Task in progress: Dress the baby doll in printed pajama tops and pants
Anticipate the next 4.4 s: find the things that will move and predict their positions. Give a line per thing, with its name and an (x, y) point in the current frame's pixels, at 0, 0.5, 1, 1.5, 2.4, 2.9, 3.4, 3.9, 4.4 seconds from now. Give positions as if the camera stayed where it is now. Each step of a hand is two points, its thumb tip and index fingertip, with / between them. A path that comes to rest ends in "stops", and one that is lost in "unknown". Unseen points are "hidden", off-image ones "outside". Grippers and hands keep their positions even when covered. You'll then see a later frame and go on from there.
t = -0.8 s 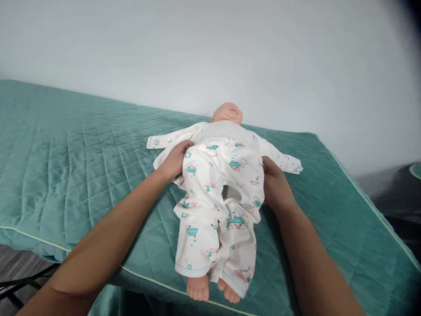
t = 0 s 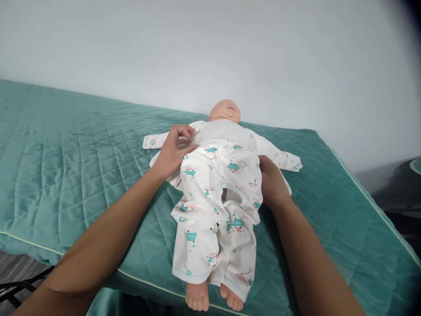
printed pajama pants: (216, 202) (216, 203) (217, 204) (217, 206) (218, 202) (217, 198) (220, 198) (219, 194) (217, 193)
left hand: (198, 145)/(190, 136) (201, 145)/(200, 145) (203, 146)/(203, 146) (207, 145)/(200, 147) (209, 129)/(203, 131) (214, 130)/(209, 133) (207, 123)/(204, 127) (207, 130)/(217, 126) (197, 150)/(202, 135)
right hand: (240, 168)/(247, 166) (247, 167)/(251, 165) (244, 162)/(249, 162) (251, 154)/(252, 153) (247, 142)/(251, 151) (244, 142)/(247, 144) (245, 131)/(244, 140) (243, 138)/(235, 130) (252, 163)/(246, 158)

